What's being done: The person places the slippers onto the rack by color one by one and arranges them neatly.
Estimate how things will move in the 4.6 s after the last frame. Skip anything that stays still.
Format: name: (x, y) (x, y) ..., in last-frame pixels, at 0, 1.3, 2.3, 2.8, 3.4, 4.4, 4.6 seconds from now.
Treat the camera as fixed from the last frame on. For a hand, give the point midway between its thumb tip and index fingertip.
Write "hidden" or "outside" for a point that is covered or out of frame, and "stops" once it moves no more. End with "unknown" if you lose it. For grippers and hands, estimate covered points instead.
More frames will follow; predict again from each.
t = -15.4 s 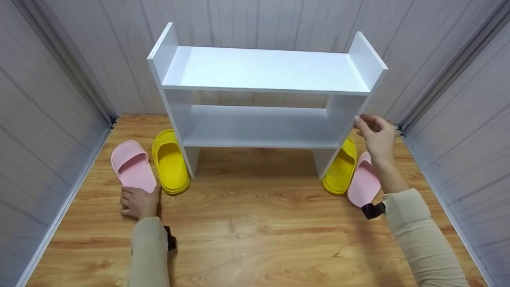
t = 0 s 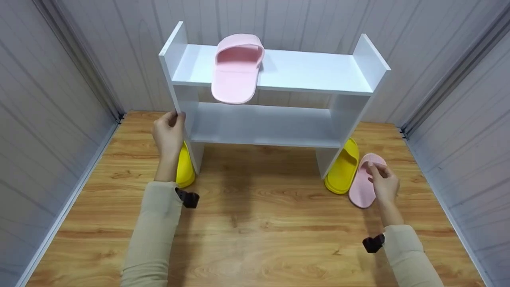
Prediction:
pink slipper: (367, 180) (367, 180) (371, 178) (372, 178) (378, 178) (391, 170) (393, 172)
right hand: (369, 163) (370, 185) (365, 190) (366, 190) (379, 190) (403, 181) (407, 181)

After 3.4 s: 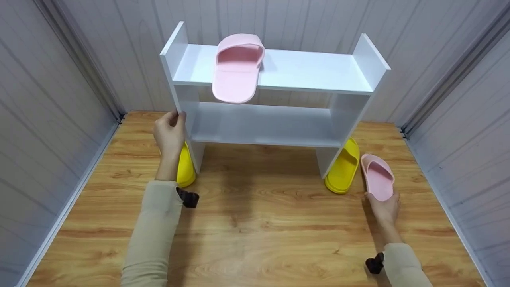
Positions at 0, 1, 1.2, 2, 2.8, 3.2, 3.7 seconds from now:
pink slipper: (379, 178) (391, 170) (393, 171) (382, 175) (365, 186) (352, 185) (335, 181)
right hand: (379, 189) (403, 181) (407, 181) (401, 184) (387, 191) (375, 191) (360, 188)

